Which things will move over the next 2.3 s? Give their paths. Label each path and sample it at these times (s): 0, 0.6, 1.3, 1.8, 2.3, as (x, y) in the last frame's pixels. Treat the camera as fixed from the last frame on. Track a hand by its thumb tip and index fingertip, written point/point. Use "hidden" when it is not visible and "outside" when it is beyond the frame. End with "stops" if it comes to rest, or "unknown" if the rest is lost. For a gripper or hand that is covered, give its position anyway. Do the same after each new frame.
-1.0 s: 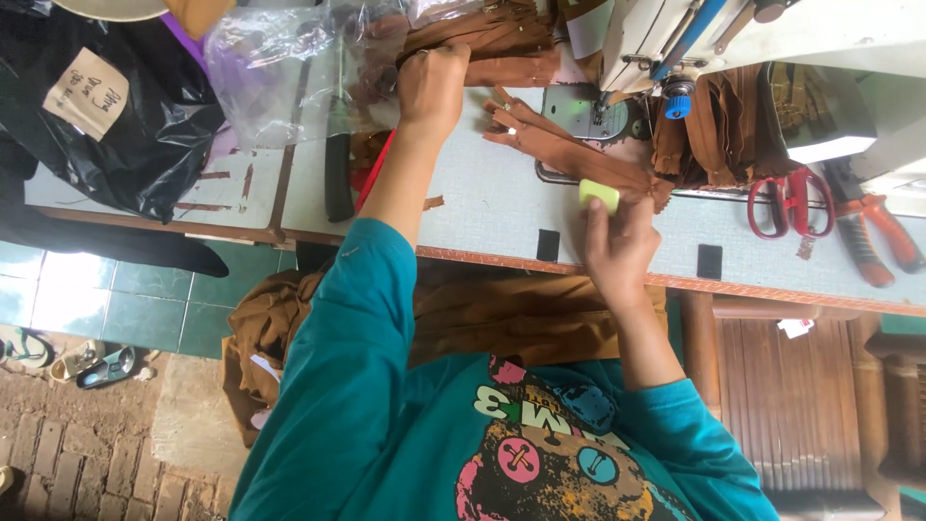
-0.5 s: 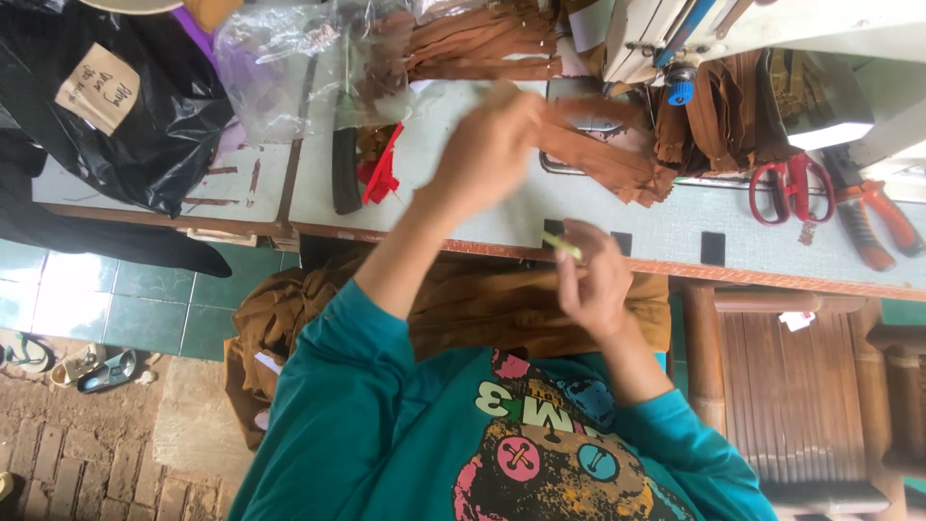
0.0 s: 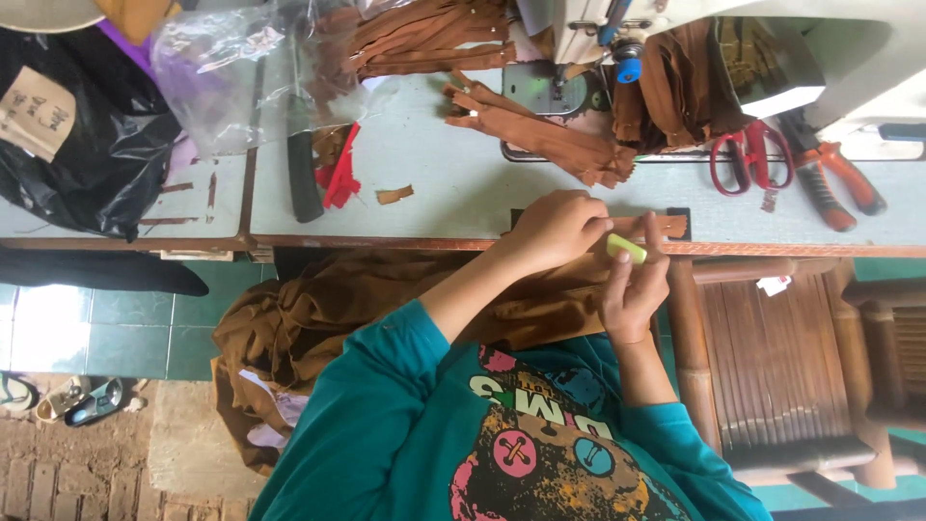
yellow-green tailor's chalk: (627, 249) (662, 239) stops
brown zipper: (619, 227) (627, 223) (615, 222) (596, 225) (587, 223)
left hand: (604, 222)/(603, 229) (609, 216)/(603, 230) (570, 218)/(566, 220) (527, 223)/(520, 224) (518, 221)/(522, 221)
right hand: (626, 255)/(632, 252) (671, 244)/(667, 245) (675, 234)/(669, 237) (673, 236)/(673, 239) (667, 237)/(669, 246)

